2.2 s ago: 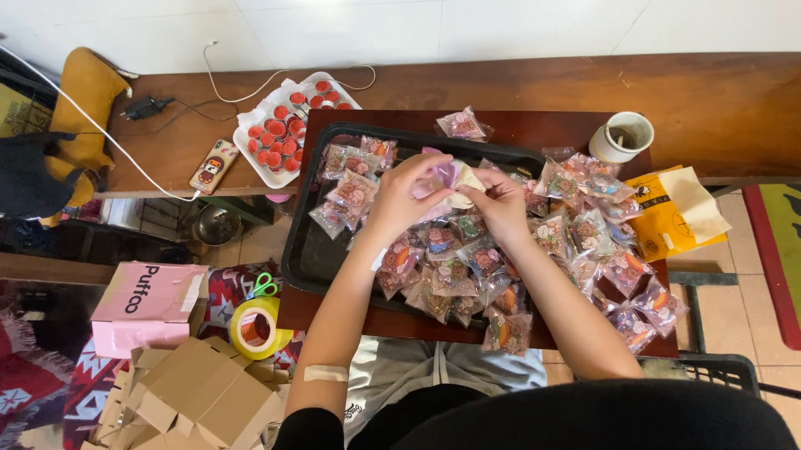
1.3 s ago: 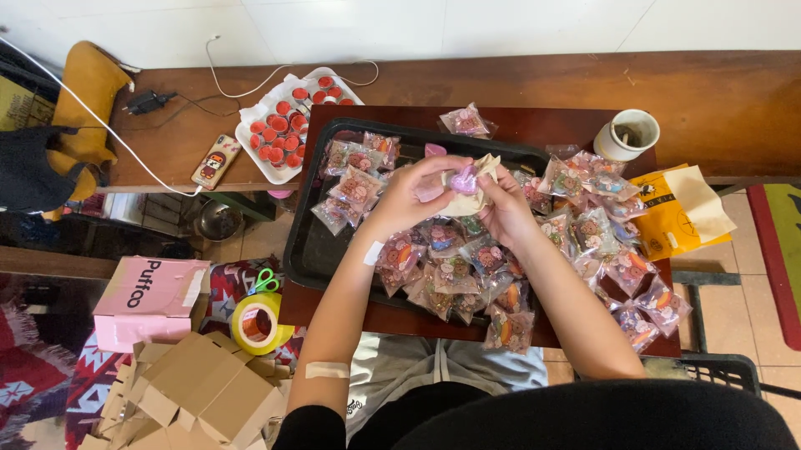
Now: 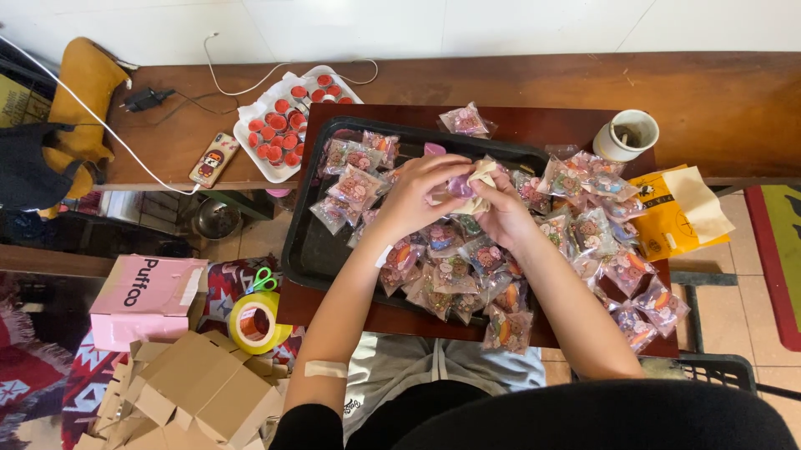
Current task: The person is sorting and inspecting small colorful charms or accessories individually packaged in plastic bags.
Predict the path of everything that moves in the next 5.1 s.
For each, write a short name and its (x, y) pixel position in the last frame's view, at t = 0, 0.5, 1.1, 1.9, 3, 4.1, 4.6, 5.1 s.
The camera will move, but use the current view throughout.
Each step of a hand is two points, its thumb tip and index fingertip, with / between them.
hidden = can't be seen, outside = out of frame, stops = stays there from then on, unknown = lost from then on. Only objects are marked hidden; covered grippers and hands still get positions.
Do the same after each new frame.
purple heart-shaped candle: (459, 186) (458, 177) (457, 175) (479, 171) (471, 181) (461, 179) (463, 171) (461, 172)
pink checkered plastic bag: (438, 194) (435, 188) (429, 185) (431, 186) (390, 135) (398, 141) (422, 152) (426, 157)
crumpled cream wiping cloth: (479, 188) (482, 185) (472, 199) (465, 198) (452, 208) (468, 200) stops
left hand: (464, 205)/(470, 168) (466, 202)/(470, 165) (455, 194)/(450, 141) (424, 174)/(421, 167) (379, 139)/(365, 131) (393, 141)/(379, 138) (417, 153)/(406, 150) (427, 160)/(405, 159)
right hand: (475, 182)/(472, 164) (480, 177)/(487, 166) (459, 191)/(465, 163) (477, 174)/(479, 164) (461, 186)/(473, 169) (450, 199)/(464, 168) (465, 186)/(470, 158) (473, 178)/(479, 170)

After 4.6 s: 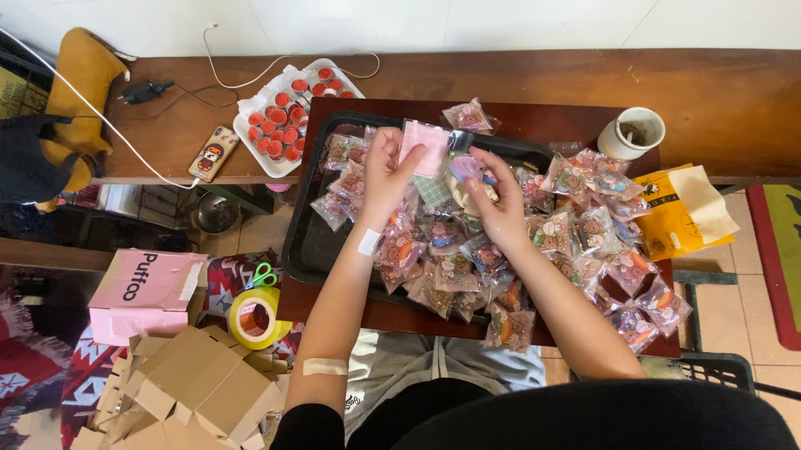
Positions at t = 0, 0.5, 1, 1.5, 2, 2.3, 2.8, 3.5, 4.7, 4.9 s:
purple heart-shaped candle: (466, 167) (464, 168) (474, 166) (472, 170) hidden hidden hidden (455, 166) (448, 166) (441, 163)
pink checkered plastic bag: (424, 148) (429, 153) (437, 160) (447, 173) (417, 146) (409, 140) (410, 139) (425, 153) stops
green checkered plastic bag: (432, 190) (432, 190) (443, 187) (449, 149) (450, 137) (450, 137) (420, 177) (427, 196) stops
left hand: (420, 149)/(409, 146) (429, 156)/(408, 155) (444, 166)/(407, 165) (453, 177)/(430, 169) (434, 162)/(432, 146) (420, 149)/(420, 138) (417, 144)/(419, 135) (434, 163)/(440, 158) (437, 170)/(440, 153) (439, 170)/(439, 154)
right hand: (468, 182)/(473, 154) (476, 174)/(482, 166) (493, 161)/(485, 163) (489, 163)/(481, 165) (480, 174)/(472, 171) (464, 185)/(468, 148) (449, 200)/(438, 168) (455, 177)/(451, 172) (457, 175)/(456, 158) (460, 175)/(454, 156)

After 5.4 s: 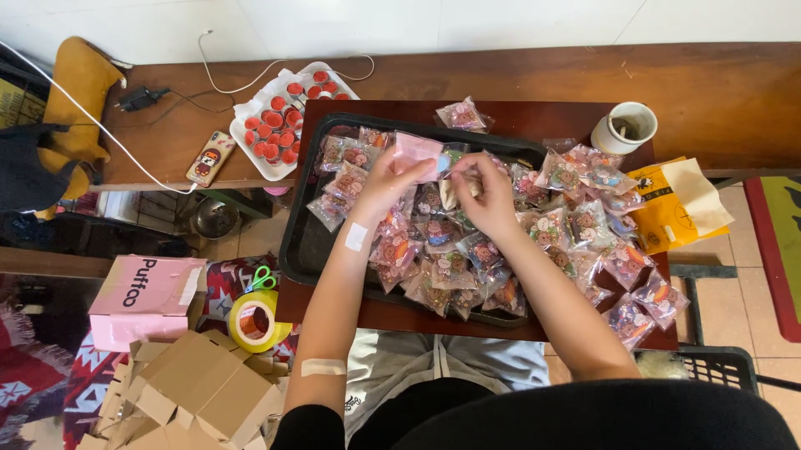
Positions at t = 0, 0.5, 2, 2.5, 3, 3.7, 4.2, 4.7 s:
pink checkered plastic bag: (418, 155) (414, 154) (435, 177) (439, 183) (442, 185) (442, 183) (395, 141) hidden
crumpled cream wiping cloth: (453, 193) (450, 193) (470, 183) (474, 186) (477, 187) (482, 182) (477, 181) (452, 190)
left hand: (431, 168)/(429, 151) (425, 161)/(420, 152) (434, 168)/(427, 161) (431, 172)/(428, 164) (427, 174)/(435, 164) (433, 175)/(437, 171) (391, 149)/(384, 123) (368, 170)/(373, 150)
right hand: (455, 175)/(458, 168) (459, 173)/(451, 170) (451, 175)/(457, 165) (460, 173)/(461, 162) (466, 175)/(464, 172) (459, 174)/(466, 173) (453, 170)/(458, 159) (440, 189)/(442, 173)

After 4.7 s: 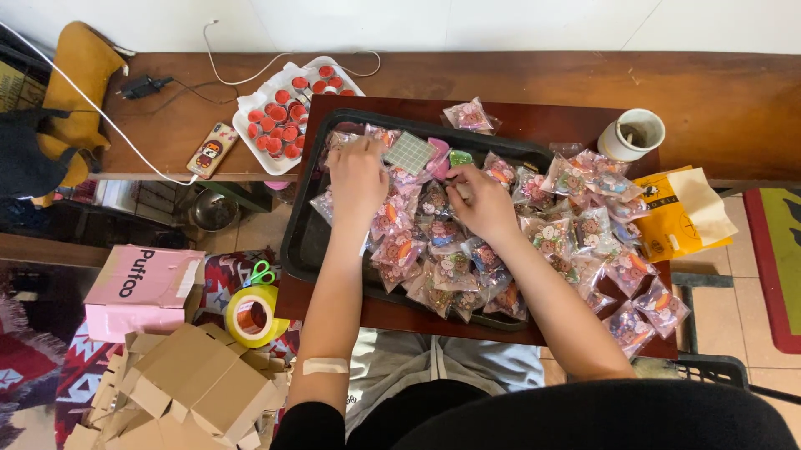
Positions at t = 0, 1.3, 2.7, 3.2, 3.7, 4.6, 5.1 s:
crumpled cream wiping cloth: (461, 191) (464, 184) (450, 160) (455, 166) (464, 177) (478, 172) (490, 169)
green checkered plastic bag: (409, 153) (434, 188) (433, 196) stops
green heart-shaped candle: (461, 159) (450, 174) (445, 171) (448, 170) (437, 174) (442, 167) (466, 151)
left hand: (377, 168)/(383, 148) (423, 174)/(430, 167) (448, 186)/(443, 152) (447, 182)/(442, 155) (432, 170)/(442, 167) (445, 182)/(432, 127) (421, 158)/(427, 158)
right hand: (449, 189)/(452, 174) (451, 192)/(452, 159) (454, 177)/(447, 148) (455, 177)/(452, 157) (452, 183)/(455, 176) (463, 173)/(464, 147) (465, 169)/(477, 139)

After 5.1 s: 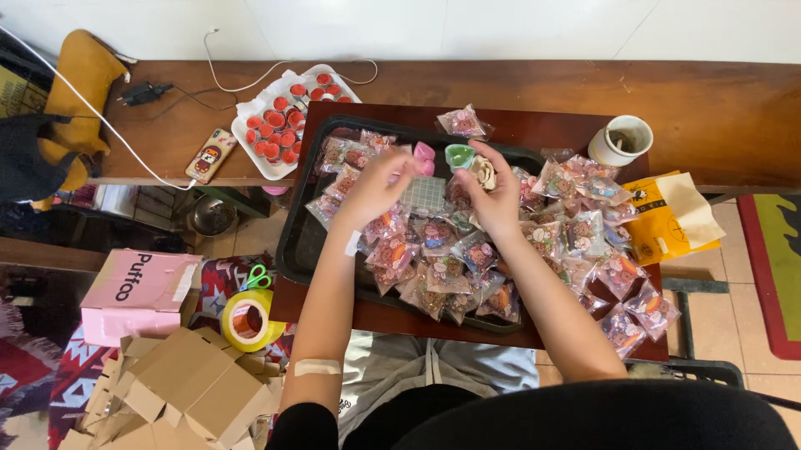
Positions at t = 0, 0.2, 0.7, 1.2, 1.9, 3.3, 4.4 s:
crumpled cream wiping cloth: (483, 174) (482, 175) (491, 174) (495, 170) (468, 199) (469, 192) (475, 186)
green checkered plastic bag: (424, 194) (426, 196) (423, 179) (418, 139) (417, 174) (426, 173) (440, 179)
green heart-shaped candle: (459, 156) (458, 158) (470, 158) (476, 156) (444, 177) (448, 166) (439, 163)
left hand: (415, 163)/(421, 163) (425, 217)/(421, 193) (425, 178)/(423, 181) (404, 159)/(407, 146) (412, 168)/(414, 158) (431, 168)/(433, 145) (435, 174)/(439, 150)
right hand: (458, 173)/(470, 144) (457, 175)/(471, 146) (467, 169)/(481, 143) (486, 161)/(486, 145) (454, 183)/(443, 168) (455, 174)/(460, 165) (454, 178)/(457, 162)

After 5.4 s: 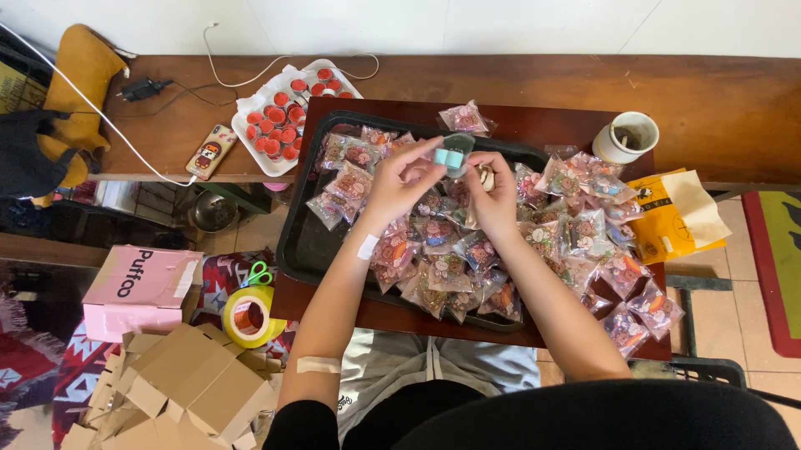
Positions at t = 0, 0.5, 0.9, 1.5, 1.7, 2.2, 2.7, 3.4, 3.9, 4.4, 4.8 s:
crumpled cream wiping cloth: (484, 180) (485, 179) (488, 180) (488, 181) (483, 182) (479, 184) (480, 181) (480, 183) (481, 187) (476, 210) (482, 191)
green checkered plastic bag: (451, 167) (449, 171) (449, 169) (445, 170) (444, 173) (440, 171) (441, 180) (441, 178) (442, 185) (451, 188) (441, 179)
green heart-shaped candle: (448, 159) (450, 157) (453, 159) (449, 165) (447, 169) (441, 173) (441, 181) (441, 180) (442, 186) (451, 190) (441, 181)
left hand: (440, 167)/(441, 138) (439, 171)/(441, 143) (439, 170)/(443, 143) (432, 164)/(436, 146) (433, 166)/(437, 156) (430, 160)/(433, 150) (438, 164)/(440, 152) (439, 164)/(434, 149) (434, 171)/(437, 146) (431, 174)/(440, 174) (432, 177)/(439, 154)
right hand: (466, 168)/(469, 164) (466, 170)/(468, 163) (471, 169)/(475, 167) (469, 167)/(473, 166) (466, 170)/(471, 166) (473, 166)/(472, 165) (460, 174)/(462, 163) (460, 176)/(460, 163) (461, 173)/(461, 164) (475, 174)/(473, 179) (456, 183)/(463, 169)

